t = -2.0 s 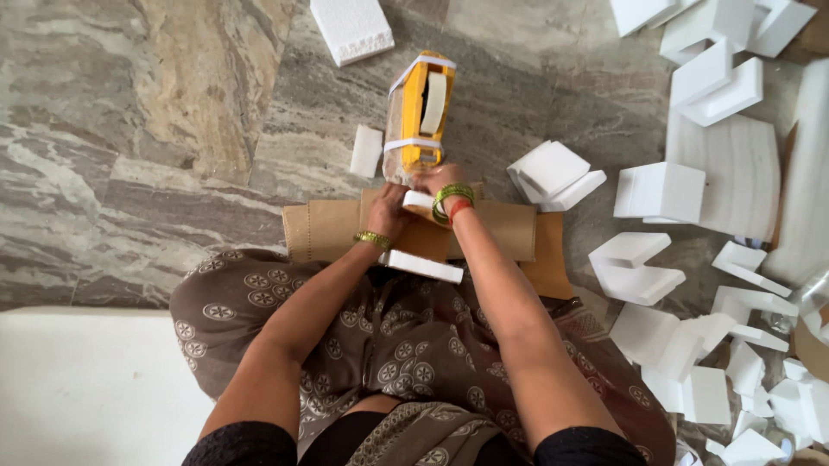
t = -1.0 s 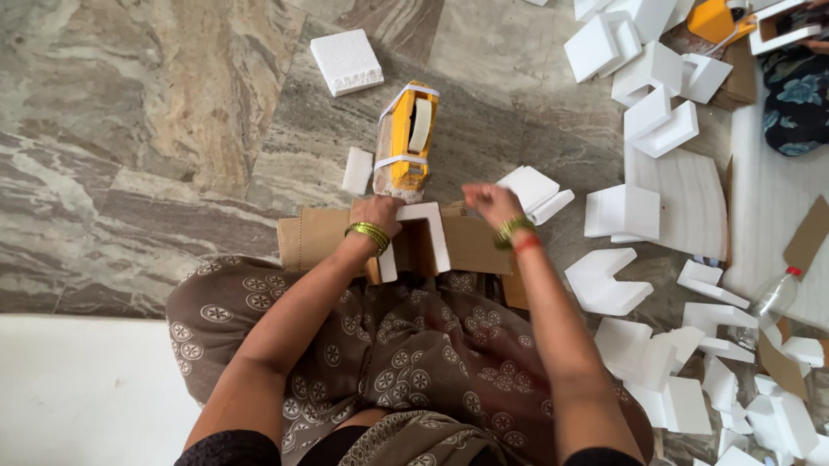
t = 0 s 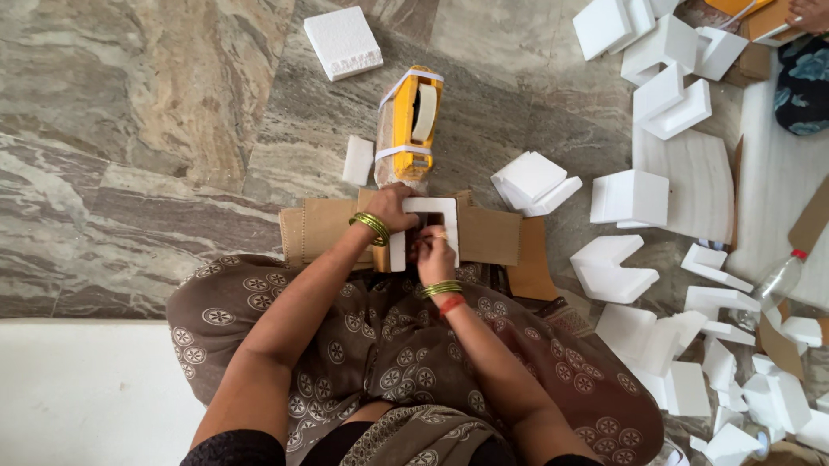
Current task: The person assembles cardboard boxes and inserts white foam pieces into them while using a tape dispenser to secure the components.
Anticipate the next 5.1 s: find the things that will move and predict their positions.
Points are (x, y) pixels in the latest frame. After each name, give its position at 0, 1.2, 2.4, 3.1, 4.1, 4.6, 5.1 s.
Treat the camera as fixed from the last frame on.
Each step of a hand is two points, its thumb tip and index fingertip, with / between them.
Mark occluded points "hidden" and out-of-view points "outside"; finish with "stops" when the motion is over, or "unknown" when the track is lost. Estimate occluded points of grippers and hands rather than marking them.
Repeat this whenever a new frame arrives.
white U-shaped foam piece: (610, 269) (610, 269) (622, 261) (603, 174) (439, 208) (415, 203) (417, 196)
brown cardboard strip: (482, 236) (482, 236) (482, 236) (440, 228) (371, 215) (362, 219) (466, 205)
left hand: (414, 216)/(417, 196) (409, 217)/(407, 196) (281, 192)/(274, 184) (365, 215)/(349, 176) (328, 208)/(321, 197) (365, 210)/(357, 187) (397, 209)/(369, 180)
right hand: (426, 243)/(423, 235) (411, 178)/(417, 188) (618, 235)/(654, 231) (602, 191)/(633, 166) (422, 210)/(442, 186) (379, 216)/(394, 186) (400, 228)/(395, 214)

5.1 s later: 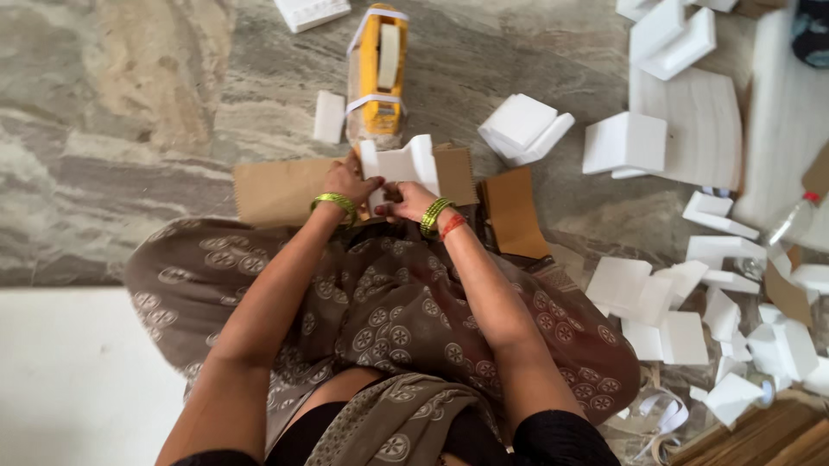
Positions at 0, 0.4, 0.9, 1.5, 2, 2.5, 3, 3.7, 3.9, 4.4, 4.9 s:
white U-shaped foam piece: (399, 168) (407, 181) (401, 180) (387, 196) (398, 178) (406, 165) (416, 180) (417, 181) (414, 184) (417, 195) (423, 186)
brown cardboard strip: (447, 176) (456, 181) (444, 176) (409, 232) hidden hidden hidden hidden hidden (531, 253) (472, 255)
orange cardboard sheet: (514, 214) (514, 214) (514, 214) (514, 214) (514, 214) (514, 214) (514, 209) (508, 208) (512, 205) (496, 218) (500, 214)
left hand: (381, 183)/(353, 153) (384, 183)/(355, 150) (379, 180)/(352, 150) (372, 170)/(370, 152) (400, 195)/(398, 136) (382, 216)/(400, 139) (380, 236)/(402, 157) (382, 234)/(401, 156) (378, 236)/(396, 159) (380, 240)/(393, 162) (384, 232)/(405, 161)
right hand: (384, 202)/(379, 188) (466, 197)/(478, 197) (442, 188)/(436, 173) (416, 220)/(411, 190) (380, 220)/(396, 194) (401, 213)/(405, 175) (498, 240)/(535, 205) (492, 234)/(512, 223) (495, 224)/(521, 205) (504, 202)/(504, 197) (500, 227)/(514, 210)

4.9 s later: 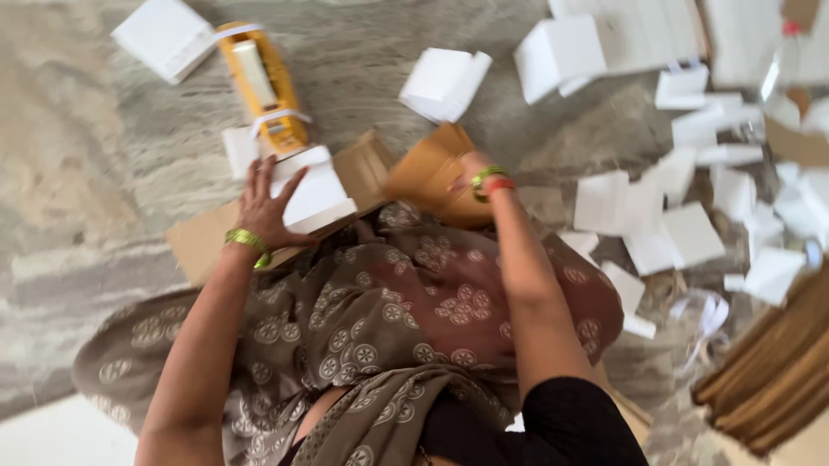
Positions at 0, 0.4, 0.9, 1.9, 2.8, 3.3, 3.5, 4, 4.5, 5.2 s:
white U-shaped foam piece: (315, 193) (302, 210) (304, 210) (340, 204) (318, 208) (321, 209) (315, 206) (316, 205) (313, 215) (324, 209)
brown cardboard strip: (335, 246) (339, 254) (343, 263) (347, 269) (337, 271) (337, 269) (336, 270) (328, 271) stops
orange cardboard sheet: (438, 179) (336, 162) (343, 179) (338, 207) (302, 213) (310, 214) (301, 213) (297, 212) (299, 219) (313, 212)
left hand: (315, 246)/(304, 169) (322, 244)/(305, 184) (324, 232)/(301, 167) (309, 185)/(301, 163) (302, 192)/(294, 168) (303, 193)/(294, 172) (297, 191)/(288, 171) (299, 186)/(292, 164) (303, 195)/(299, 171) (289, 197)/(297, 174)
right hand: (449, 189)/(458, 167) (355, 164)/(357, 153) (353, 186)/(356, 178) (348, 206)/(365, 182) (364, 210)/(341, 211) (355, 220)/(346, 218) (370, 166)/(360, 153) (326, 162)/(321, 127) (315, 135)/(321, 137) (342, 180)/(343, 174)

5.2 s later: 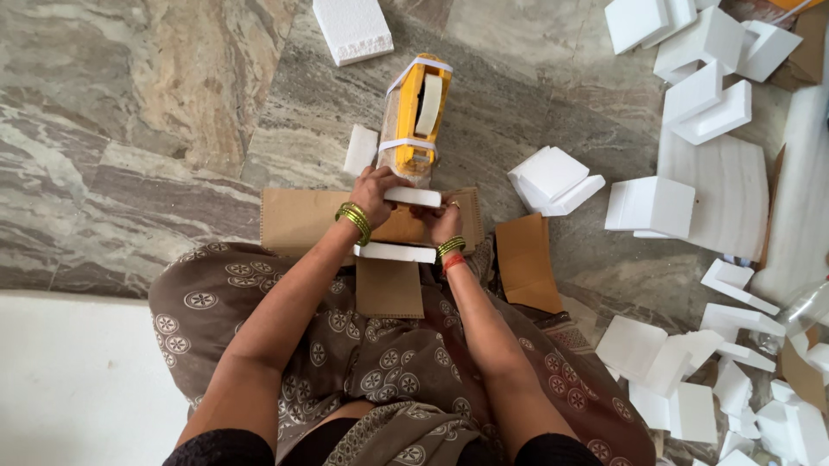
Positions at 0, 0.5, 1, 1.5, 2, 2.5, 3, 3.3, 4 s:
white U-shaped foam piece: (403, 225) (403, 235) (407, 228) (412, 238) (412, 236) (416, 239) (413, 241) (412, 239) (418, 235)
orange cardboard sheet: (403, 227) (403, 235) (406, 231) (412, 239) (393, 239) (398, 240) (410, 243) (410, 241) (415, 236)
left hand: (389, 203)/(408, 189) (394, 210)/(409, 192) (397, 208)/(401, 184) (408, 217)/(408, 193) (405, 215)/(408, 195) (407, 223)/(407, 199) (404, 225)/(403, 203) (406, 220)/(404, 199) (401, 219)/(400, 195)
right hand: (423, 207)/(426, 203) (424, 171)/(422, 177) (418, 182)/(419, 187) (419, 147)/(424, 156) (409, 233)/(406, 234) (415, 232)/(417, 236) (413, 178)/(416, 187) (412, 174)/(416, 184) (417, 227)/(426, 203)

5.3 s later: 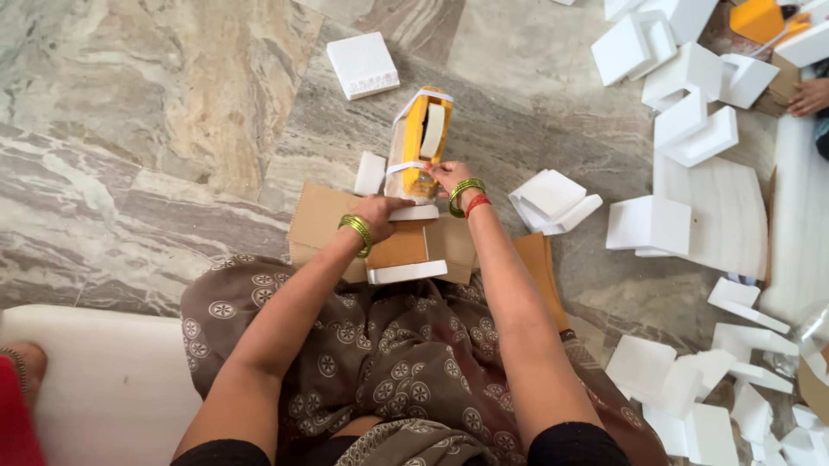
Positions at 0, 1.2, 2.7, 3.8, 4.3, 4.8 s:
orange cardboard sheet: (402, 245) (397, 252) (409, 251) (413, 248) (410, 251) (405, 262)
left hand: (392, 222)/(410, 203) (384, 222)/(410, 207) (409, 228)/(409, 203) (408, 229)/(407, 207) (408, 227)/(394, 202) (394, 235)/(384, 212)
right hand: (430, 166)/(429, 169) (440, 207)/(437, 206) (423, 207)/(421, 206) (419, 183)/(418, 185) (393, 205)/(405, 199) (402, 245)/(409, 219)

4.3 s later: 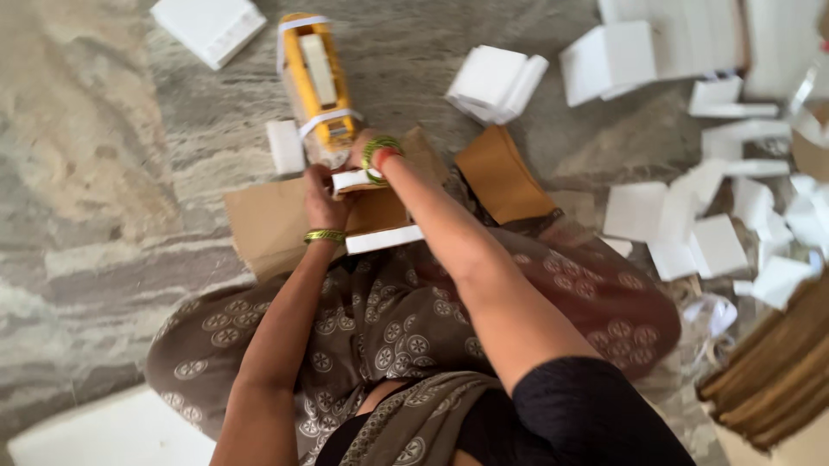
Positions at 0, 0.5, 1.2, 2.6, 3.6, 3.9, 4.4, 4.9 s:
white U-shaped foam piece: (376, 211) (374, 221) (366, 203) (370, 192) (365, 199) hidden hidden hidden
white U-shaped foam piece: (609, 61) (609, 61) (609, 61) (609, 61) (609, 61) (609, 61) (609, 61) (626, 62)
brown cardboard strip: (278, 220) (278, 220) (278, 220) (278, 220) (278, 220) (278, 220) (331, 202) (351, 207)
left hand: (361, 191)/(335, 171) (354, 200)/(334, 181) (340, 203)/(340, 183) (349, 190)/(347, 172) (336, 203)/(334, 175) (173, 211)/(145, 197) (270, 227)/(226, 210) (278, 229)/(234, 207)
right hand: (341, 169)/(353, 156) (363, 212)/(359, 180) (351, 128)/(350, 126) (371, 209)/(370, 208) (370, 136)/(367, 136) (572, 116)/(576, 109) (567, 82)/(598, 99) (663, 37)/(672, 23)

